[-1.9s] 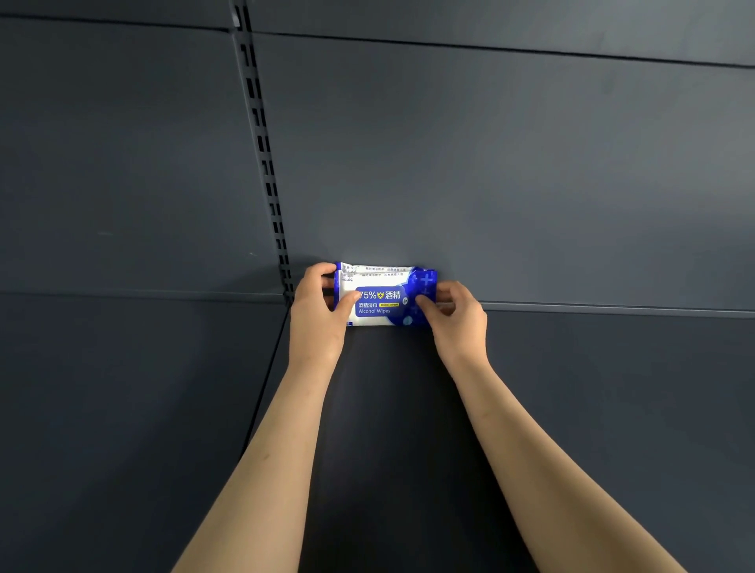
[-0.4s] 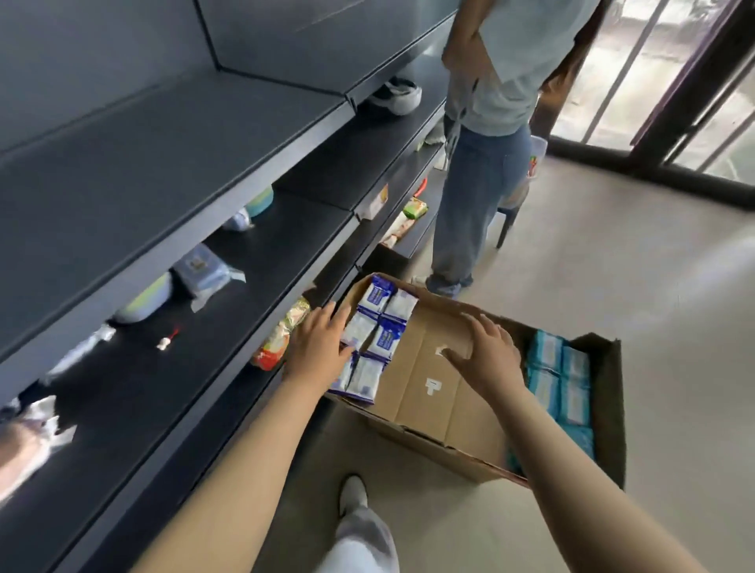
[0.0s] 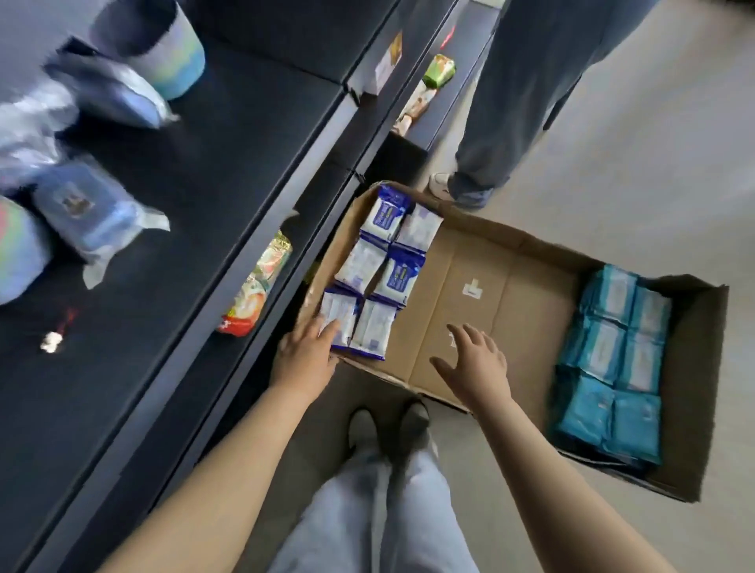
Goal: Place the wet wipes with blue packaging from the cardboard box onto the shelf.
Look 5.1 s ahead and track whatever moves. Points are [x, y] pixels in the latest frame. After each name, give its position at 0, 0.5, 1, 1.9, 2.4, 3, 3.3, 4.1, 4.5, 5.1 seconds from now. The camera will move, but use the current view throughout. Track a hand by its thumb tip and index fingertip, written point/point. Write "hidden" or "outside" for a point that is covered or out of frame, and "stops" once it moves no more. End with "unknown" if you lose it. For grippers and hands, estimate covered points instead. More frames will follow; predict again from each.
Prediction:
blue and white wet wipes pack: [337, 317] [337, 317] [333, 319] [206, 332] hidden hidden hidden hidden hidden hidden
blue and white wet wipes pack: [373, 327] [373, 327] [384, 327] [404, 262] outside hidden hidden hidden hidden hidden
left hand: [336, 350]/[335, 312] [339, 329]/[327, 305] [340, 325]/[323, 319] [252, 322]/[183, 327] unknown
right hand: [432, 355]/[450, 321] [375, 335]/[392, 324] [391, 331]/[397, 331] [334, 283]/[356, 247] unknown

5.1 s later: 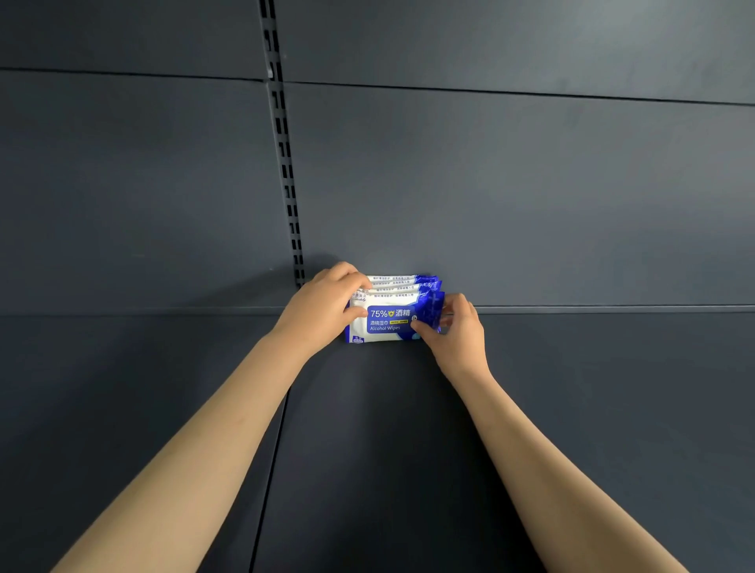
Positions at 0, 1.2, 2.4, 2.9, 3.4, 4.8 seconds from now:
blue and white wet wipes pack: outside outside outside outside outside [648, 498]
left hand: [365, 307]/[366, 285] outside outside outside outside [653, 504]/[618, 487]
right hand: [414, 319]/[436, 306] outside outside outside outside outside

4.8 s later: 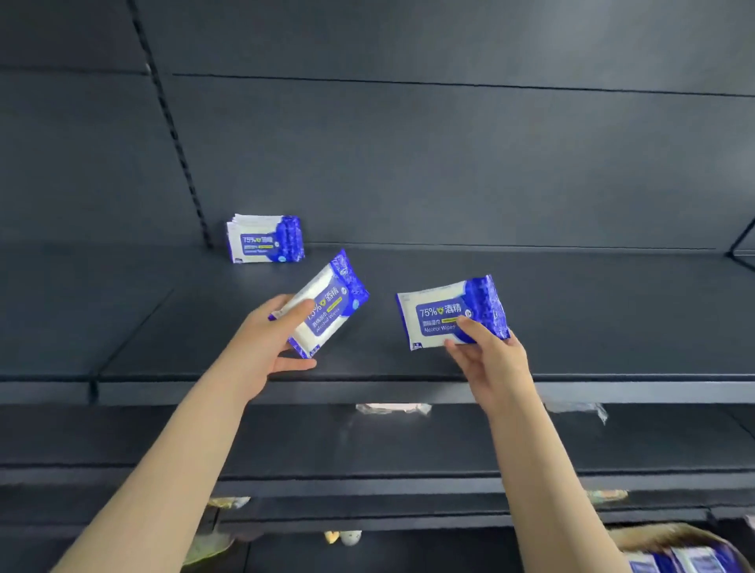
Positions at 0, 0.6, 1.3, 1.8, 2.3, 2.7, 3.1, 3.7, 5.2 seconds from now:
blue and white wet wipes pack: [321, 304] [265, 256] [256, 233] [252, 225] [252, 225] hidden hidden hidden hidden
blue and white wet wipes pack: [452, 313] [359, 263] [276, 253] [258, 248] stops
left hand: [313, 301]/[314, 303] [256, 253]/[254, 246] [227, 215]/[232, 213] [239, 249]/[251, 219] [241, 250]/[249, 218] [274, 233]/[283, 200] [445, 327]/[455, 286] outside/[679, 535] outside/[622, 557]
right hand: [456, 321]/[462, 315] [371, 265]/[373, 254] [289, 253]/[298, 241] [275, 250]/[292, 237] [274, 251]/[296, 226] [327, 245]/[345, 215] [512, 373]/[556, 332] outside outside

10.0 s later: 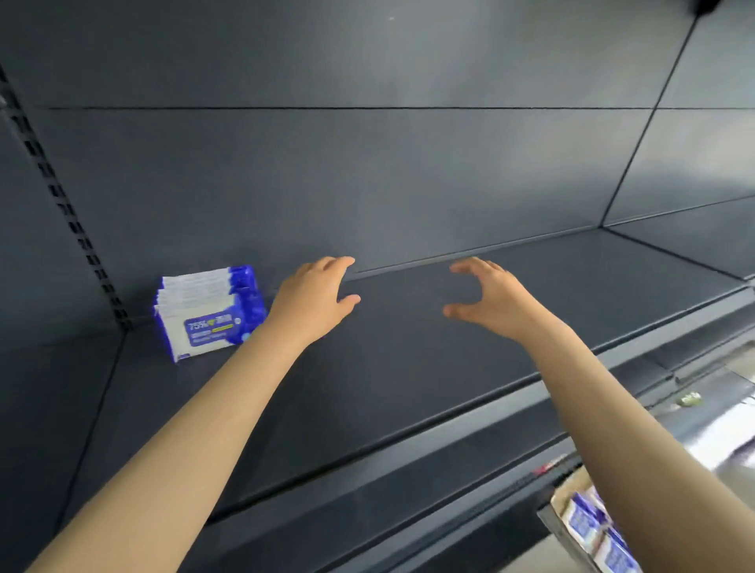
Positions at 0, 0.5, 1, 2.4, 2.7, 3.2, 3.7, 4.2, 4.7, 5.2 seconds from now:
blue and white wet wipes pack: [592, 526] [592, 526] [592, 526] [617, 502] [700, 451] outside [674, 519] outside [236, 390] [206, 335]
blue and white wet wipes pack: [628, 562] [628, 562] [628, 562] [692, 536] outside outside outside [549, 505] [372, 350] [293, 334]
left hand: [358, 292]/[350, 255] [692, 431]/[677, 387] [692, 510]/[677, 482] [620, 500]/[609, 500] [699, 446]/[694, 448] outside [679, 534]/[649, 520] outside [206, 381]/[200, 380] [169, 328]/[161, 323]
right hand: [443, 309]/[451, 269] outside outside [688, 549]/[689, 549] outside outside outside [559, 491]/[545, 471] [379, 344]/[379, 331] [303, 324]/[308, 315]

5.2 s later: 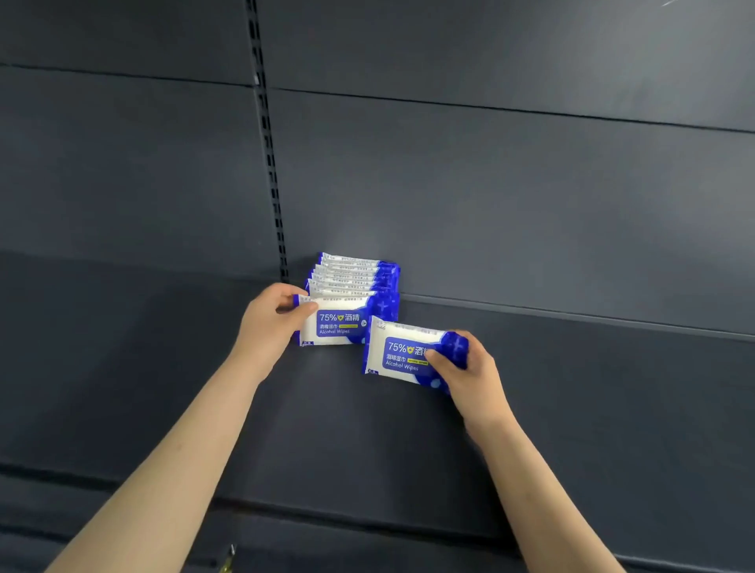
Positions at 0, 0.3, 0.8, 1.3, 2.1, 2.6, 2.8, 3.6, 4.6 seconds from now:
blue and white wet wipes pack: [337, 320] [345, 305] [347, 296] [347, 296] hidden hidden hidden hidden hidden
blue and white wet wipes pack: [415, 354] [372, 334] [347, 323] [347, 322] [351, 325] hidden hidden hidden hidden
left hand: [311, 303]/[307, 296] [299, 282]/[309, 283] [314, 296]/[306, 286] [317, 304]/[314, 292] [359, 300]/[359, 273] outside outside outside outside
right hand: [429, 347]/[438, 339] [389, 333]/[394, 323] [364, 320]/[385, 303] [363, 330]/[394, 309] [451, 355]/[476, 319] outside unknown

